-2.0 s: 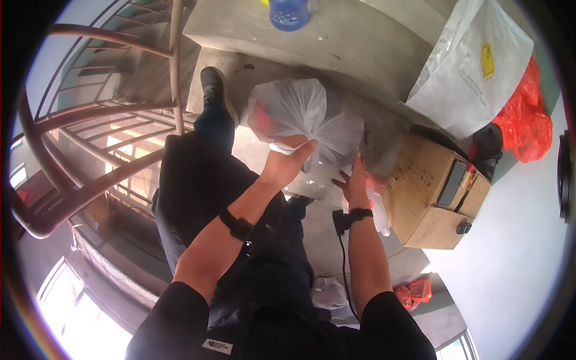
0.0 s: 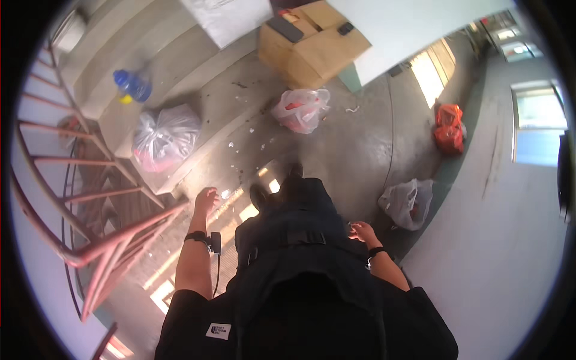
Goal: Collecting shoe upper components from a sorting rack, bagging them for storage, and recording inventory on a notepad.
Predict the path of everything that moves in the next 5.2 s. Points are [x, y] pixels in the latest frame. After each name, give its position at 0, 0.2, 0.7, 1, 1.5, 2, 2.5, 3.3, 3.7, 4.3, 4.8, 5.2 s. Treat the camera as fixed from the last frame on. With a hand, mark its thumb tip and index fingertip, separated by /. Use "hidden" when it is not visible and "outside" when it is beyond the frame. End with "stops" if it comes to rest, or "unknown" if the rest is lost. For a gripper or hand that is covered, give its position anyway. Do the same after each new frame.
small black oblong object: [346, 29] [346, 29] [346, 29] [346, 29] [346, 29] [346, 29] [346, 29] [345, 32] [324, 30] [318, 28] [311, 27] [311, 27]
brown cardboard box: [311, 43] [311, 43] [311, 43] [311, 43] [311, 43] [311, 43] [311, 43] [311, 43] [311, 43] [311, 43] [311, 43] [321, 47]
left hand: [215, 194]/[217, 190] [229, 206]/[230, 205] [246, 185]/[247, 183] [291, 170]/[289, 171] [321, 138]/[318, 141] [369, 111]/[366, 111] [335, 99]/[328, 93] [341, 44]/[338, 29] [322, 43]/[314, 30] [303, 37]/[309, 28] [297, 35]/[308, 34] [307, 38]/[319, 31]
right hand: [351, 225]/[350, 225] [344, 242]/[343, 243] [359, 220]/[355, 221] [375, 213]/[369, 212] [384, 227]/[379, 227] [376, 225]/[373, 225] [420, 191]/[417, 191] [429, 159]/[426, 159] [427, 134]/[424, 135] [418, 158]/[415, 159] [420, 141]/[416, 143] [416, 148]/[413, 150]

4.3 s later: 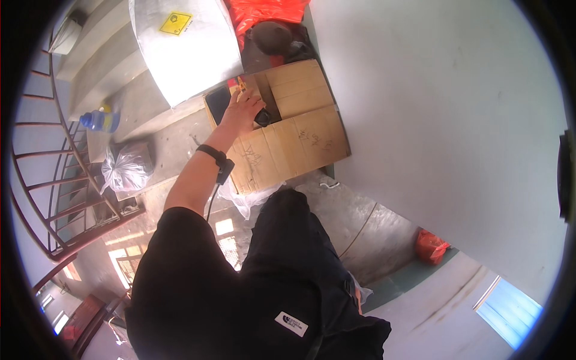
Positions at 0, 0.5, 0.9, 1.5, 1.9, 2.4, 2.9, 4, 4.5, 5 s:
small black oblong object: [261, 116] [249, 115] stops
brown cardboard box: [279, 126] [279, 126] [279, 126] [277, 137] [280, 146] [279, 136] [277, 148] [287, 149] [282, 145] [277, 130]
notepad with a light blue cover: hidden hidden hidden hidden hidden [286, 142] [286, 142] [273, 141] [293, 138] [301, 184]
white pen: hidden hidden hidden hidden hidden hidden hidden hidden [324, 147] [254, 163]
left hand: [245, 120]/[260, 105] [241, 113]/[259, 111] [248, 123]/[271, 114] [299, 206]/[314, 193] [299, 155]/[284, 136] [336, 161]/[343, 131] [327, 158]/[337, 143] [300, 141]/[300, 139] [311, 143]/[310, 144] [304, 193]/[308, 188]
right hand: [343, 282]/[341, 279] [343, 279]/[341, 275] [336, 281]/[335, 277] [361, 243]/[366, 231] [332, 220]/[337, 203] [340, 189]/[343, 175] [368, 171]/[362, 159] [376, 176]/[368, 160] [382, 172]/[367, 158] [365, 168]/[350, 162]

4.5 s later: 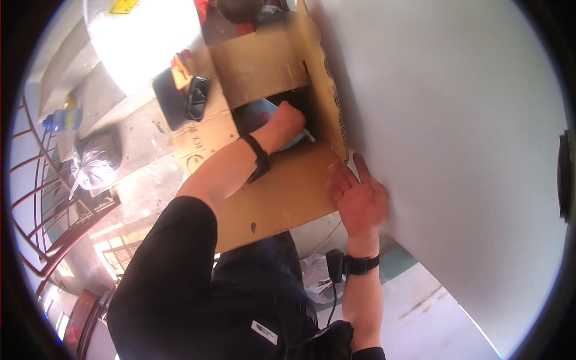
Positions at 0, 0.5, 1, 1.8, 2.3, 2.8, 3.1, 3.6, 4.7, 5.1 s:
small black oblong object: [196, 98] [196, 98] [196, 98] [196, 98] [220, 86] [211, 90] hidden hidden [196, 100] [196, 100]
brown cardboard box: [254, 130] [246, 126] [237, 125] [226, 111] stops
notepad with a light blue cover: [268, 121] [255, 207] [178, 311] [188, 315] [194, 320] [190, 313] [192, 313] [202, 323] [193, 311] [186, 309]
white pen: [306, 133] [179, 180] [152, 337] hidden hidden hidden hidden hidden hidden [179, 325]
left hand: [290, 128]/[289, 129] [258, 217]/[261, 213] [162, 324]/[162, 325] [179, 333]/[176, 329] [187, 338]/[183, 334] [186, 331]/[182, 327] [188, 333]/[185, 328] [205, 341]/[201, 339] [191, 331]/[186, 325] [180, 327]/[176, 320]
right hand: [376, 180]/[358, 156] [353, 172]/[333, 161] [299, 209]/[292, 197] [206, 171]/[210, 167] [223, 82]/[235, 71] [226, 80]/[229, 72] [182, 100]/[184, 70] [174, 99]/[177, 65] [187, 249]/[176, 231] [197, 296]/[180, 288]

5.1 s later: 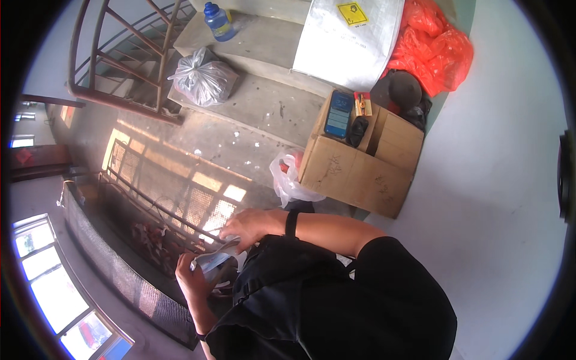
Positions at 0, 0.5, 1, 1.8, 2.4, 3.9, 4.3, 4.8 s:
notepad with a light blue cover: [217, 256] [206, 257] [207, 213] [151, 275] [138, 281] [122, 283] [122, 283] [127, 273]
white pen: [193, 265] [169, 276] [172, 278] [146, 291] [149, 305] [130, 281] [130, 277] [129, 288]
left hand: [194, 266]/[196, 258] [180, 272]/[177, 258] [178, 270]/[179, 262] [146, 289]/[147, 275] [143, 297]/[140, 295] [129, 279]/[130, 274] [130, 282]/[131, 279] [127, 288]/[128, 284]
right hand: [239, 253]/[223, 236] [227, 241]/[225, 237] [218, 217]/[222, 213] [156, 267]/[154, 264] [134, 255]/[135, 254] [125, 283]/[130, 281] [125, 273]/[129, 272] [123, 262]/[124, 256]

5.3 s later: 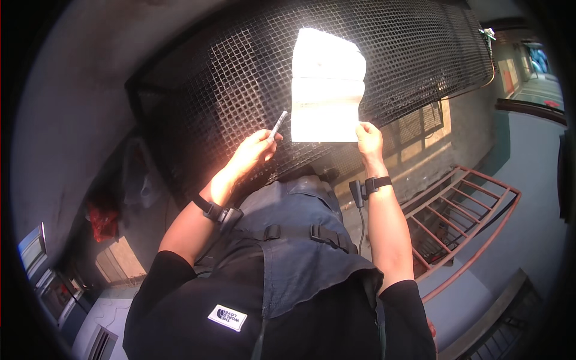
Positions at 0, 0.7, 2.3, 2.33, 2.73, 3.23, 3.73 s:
notepad with a light blue cover: [327, 106] [321, 114] [319, 79] stops
white pen: [277, 126] [291, 154] [363, 173] [364, 173] [347, 139] [329, 125] [325, 125]
left hand: [273, 138]/[281, 139] [294, 155]/[301, 156] [279, 40]/[282, 33] [275, 43]/[278, 36] [291, 140]/[300, 126] [291, 146]/[301, 124] [291, 146]/[300, 126]
right hand: [354, 124]/[352, 125] [342, 150]/[350, 140] [367, 167]/[354, 170] [366, 166]/[353, 169] [333, 131]/[331, 126] [309, 119]/[311, 115] [306, 118]/[308, 114]

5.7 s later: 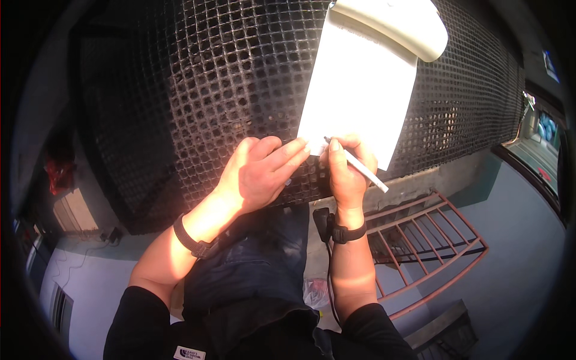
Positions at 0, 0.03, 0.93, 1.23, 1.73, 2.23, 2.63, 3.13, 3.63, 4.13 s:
white pen: [356, 164] [357, 164] [349, 167] [349, 164] [353, 166] [353, 166] [351, 167] [374, 143] [388, 109] hidden
left hand: [281, 172]/[308, 150] [281, 172]/[307, 150] [280, 173]/[309, 150] [280, 173]/[309, 149] [280, 173]/[308, 150] [281, 172]/[308, 151] [280, 174]/[307, 152] [298, 167]/[308, 148] [256, 182]/[260, 165] [215, 259]/[215, 255]
right hand: [331, 144]/[331, 142] [332, 144]/[332, 142] [325, 143]/[329, 139] [326, 141]/[331, 136] [329, 143]/[331, 141] [330, 144]/[332, 142] [330, 145]/[333, 142] [352, 126]/[351, 130] [364, 95]/[358, 99] [338, 106]/[332, 108]

